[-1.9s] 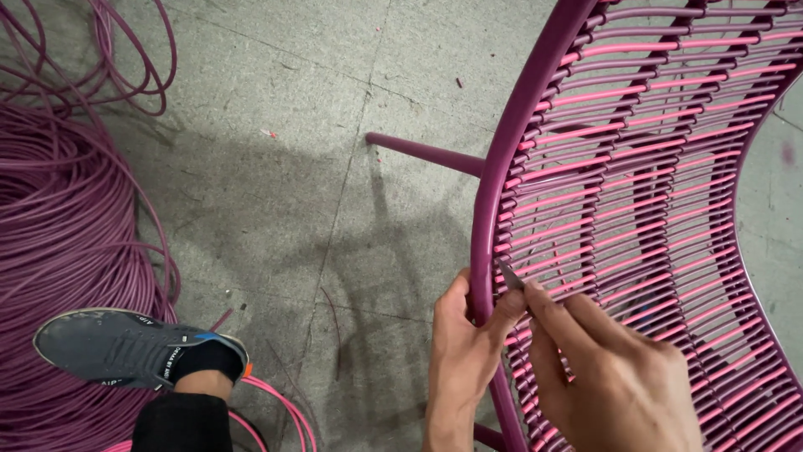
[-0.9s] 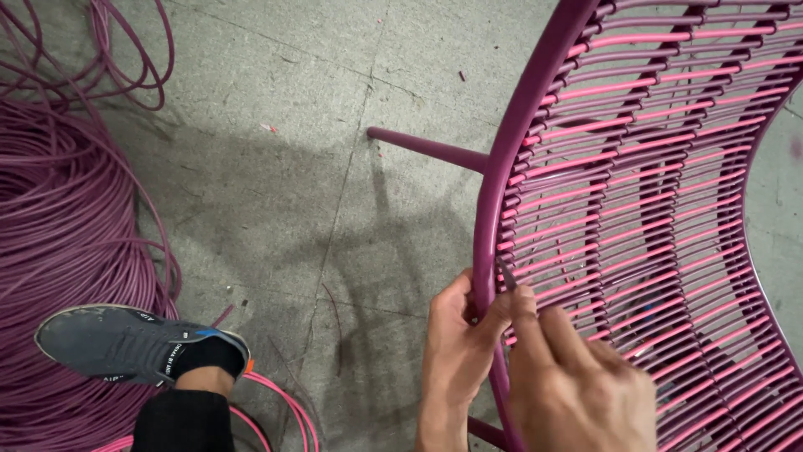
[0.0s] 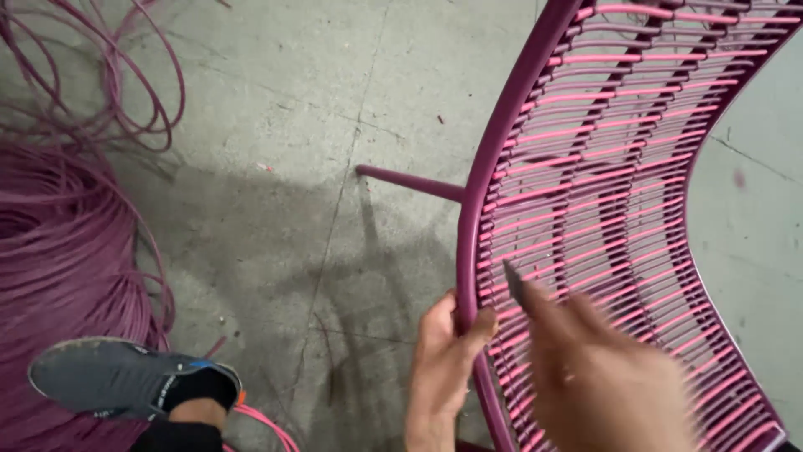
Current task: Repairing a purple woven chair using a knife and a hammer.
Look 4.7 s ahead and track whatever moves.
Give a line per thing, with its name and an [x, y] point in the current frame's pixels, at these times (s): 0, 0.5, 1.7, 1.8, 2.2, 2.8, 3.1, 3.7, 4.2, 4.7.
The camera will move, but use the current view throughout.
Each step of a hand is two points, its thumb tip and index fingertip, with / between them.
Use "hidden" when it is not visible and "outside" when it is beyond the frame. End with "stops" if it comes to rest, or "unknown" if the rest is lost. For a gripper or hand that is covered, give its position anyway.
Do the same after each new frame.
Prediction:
purple and pink woven chair: [592, 232] [598, 244] [588, 235] [589, 234] [587, 235] [586, 231] [591, 235] [589, 233] [586, 222] [576, 232]
knife with pale wooden handle: [523, 299] [527, 333] [500, 319] [501, 318] [494, 327] [492, 327] [491, 328] [487, 333] [451, 351] [494, 338]
left hand: [499, 313]/[497, 296] [517, 325]/[504, 295] [496, 308]/[501, 306] [494, 307]/[501, 302] [493, 314]/[498, 305] [486, 316]/[493, 307] [491, 319]/[492, 314] [488, 326]/[489, 312] [466, 335]/[475, 297] [496, 332]/[488, 310]
right hand: [542, 337]/[526, 277] [536, 353]/[531, 309] [520, 348]/[514, 322] [516, 348]/[513, 322] [514, 362]/[512, 321] [508, 363]/[514, 322] [501, 362]/[505, 324] [512, 359]/[507, 327] [526, 359]/[522, 326] [503, 359]/[505, 330]

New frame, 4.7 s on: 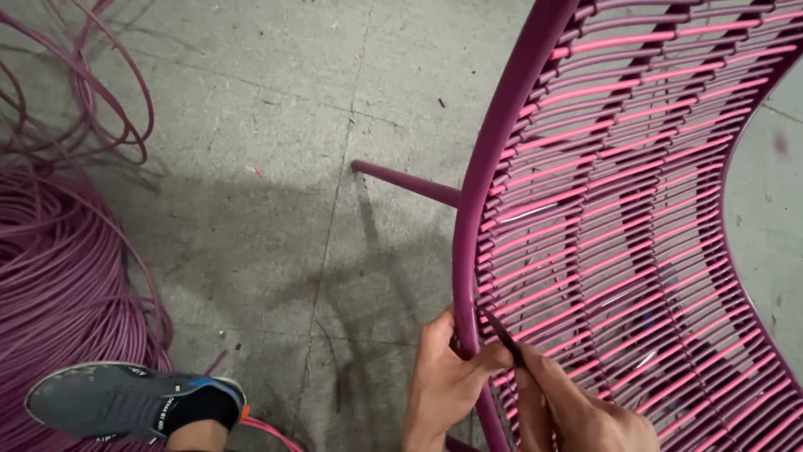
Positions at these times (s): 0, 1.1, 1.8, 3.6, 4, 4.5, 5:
purple and pink woven chair: [610, 232] [613, 234] [611, 236] [607, 219] [592, 223] [642, 228] [598, 233]
knife with pale wooden handle: [513, 349] [504, 344] [489, 325] [436, 385] [440, 369] [448, 362] [460, 367]
left hand: [515, 350]/[507, 318] [505, 328]/[503, 332] [484, 334]/[480, 308] [455, 375]/[450, 344] [429, 382]/[440, 387] [489, 346]/[485, 376] [438, 367]/[444, 364]
right hand: [523, 373]/[525, 340] [511, 363]/[518, 330] [501, 369]/[508, 335] [473, 397]/[459, 366] [432, 384]/[434, 367] [434, 367]/[439, 352] [468, 380]/[457, 365]

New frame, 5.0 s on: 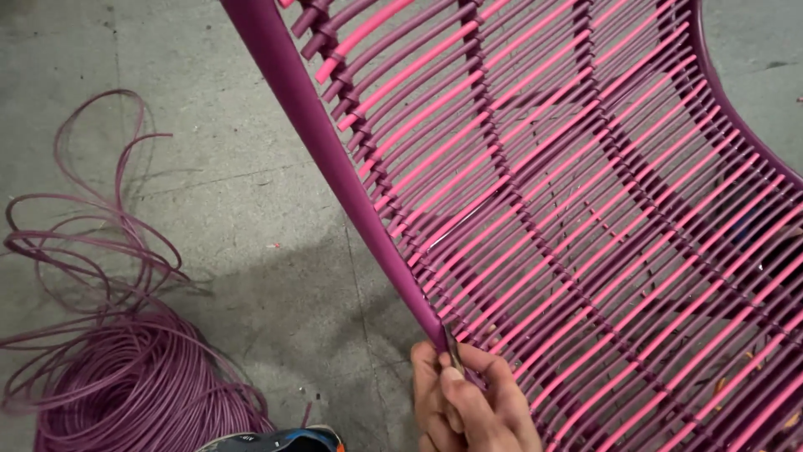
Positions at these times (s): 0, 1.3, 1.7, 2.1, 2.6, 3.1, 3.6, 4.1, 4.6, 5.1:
purple and pink woven chair: [565, 180] [571, 184] [564, 190] [566, 187] [563, 189] [555, 213] [523, 238] [541, 244] [544, 240] [547, 241]
knife with pale wooden handle: [455, 362] [463, 374] [449, 362] [451, 351] [521, 370] [486, 349] [480, 344] [488, 361] [489, 362] [484, 368]
left hand: [447, 365]/[457, 360] [450, 363]/[456, 352] [462, 345]/[451, 372] [448, 360]/[460, 361] [445, 370]/[450, 331] [487, 364]/[433, 308] [444, 350]/[399, 304] [450, 344]/[423, 315] stops
right hand: [461, 373]/[457, 359] [466, 403]/[459, 369] [452, 368]/[446, 352] [449, 361]/[445, 343] [543, 392]/[533, 362] [506, 346]/[516, 365] [492, 345]/[486, 340] [527, 394]/[498, 359] [540, 403]/[504, 362] [527, 411]/[500, 369]

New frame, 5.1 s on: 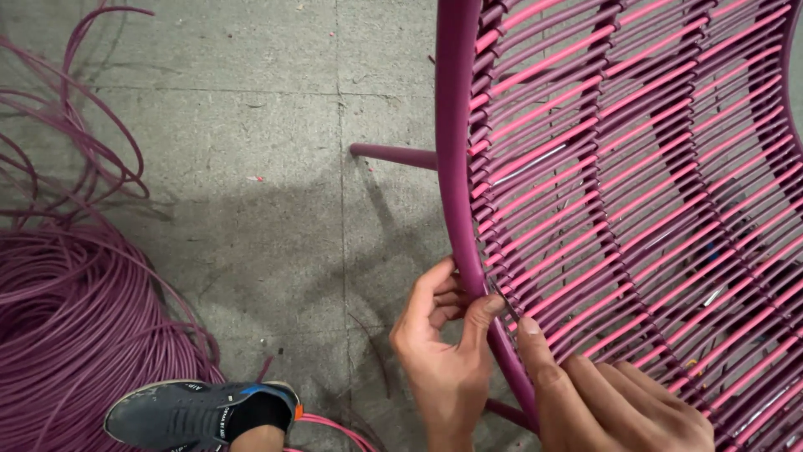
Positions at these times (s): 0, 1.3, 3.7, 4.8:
purple and pink woven chair: [637, 182] [639, 178] [591, 176] [599, 184]
knife with pale wooden handle: [517, 320] [500, 332] [558, 368] [605, 328]
left hand: [497, 291]/[466, 258] [489, 299]/[481, 267] [424, 300]/[434, 281] [448, 303]/[425, 279]
right hand: [561, 366]/[539, 321] [502, 340]/[502, 322] [644, 401]/[641, 369] [602, 343]/[584, 320]

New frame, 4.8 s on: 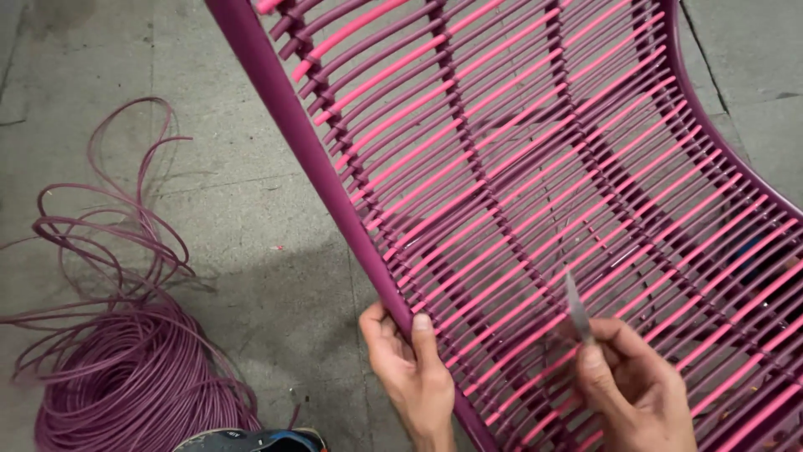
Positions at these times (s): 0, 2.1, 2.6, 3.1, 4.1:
purple and pink woven chair: [546, 198] [603, 178] [590, 182] [604, 187] [556, 182]
knife with pale wooden handle: [586, 336] hidden hidden hidden [659, 240]
left hand: [419, 316]/[401, 297] [439, 296]/[433, 275] [432, 277]/[430, 275] [444, 276]/[434, 259] [448, 324]/[442, 280]

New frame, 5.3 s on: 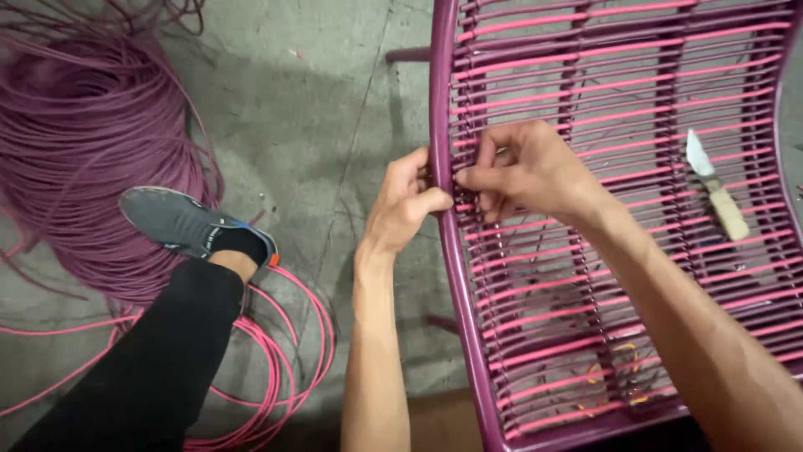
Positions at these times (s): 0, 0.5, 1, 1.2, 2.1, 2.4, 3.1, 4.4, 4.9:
purple and pink woven chair: [617, 138] [628, 145] [617, 150] [606, 145] [582, 164] [597, 161] [627, 162] hidden [589, 159]
left hand: [444, 199]/[458, 163] [459, 180]/[456, 149] [439, 217]/[447, 200] [458, 254]/[447, 214] [449, 239]/[431, 191] [450, 227]/[439, 198] [447, 203]/[459, 199] [527, 258]/[439, 211] [439, 225]/[430, 232]
right hand: [462, 179]/[484, 189] [466, 244]/[491, 249] [473, 242]/[485, 243] [481, 246]/[479, 228] [463, 233]/[478, 224] [471, 225]/[492, 228] [503, 176]/[509, 181] unknown

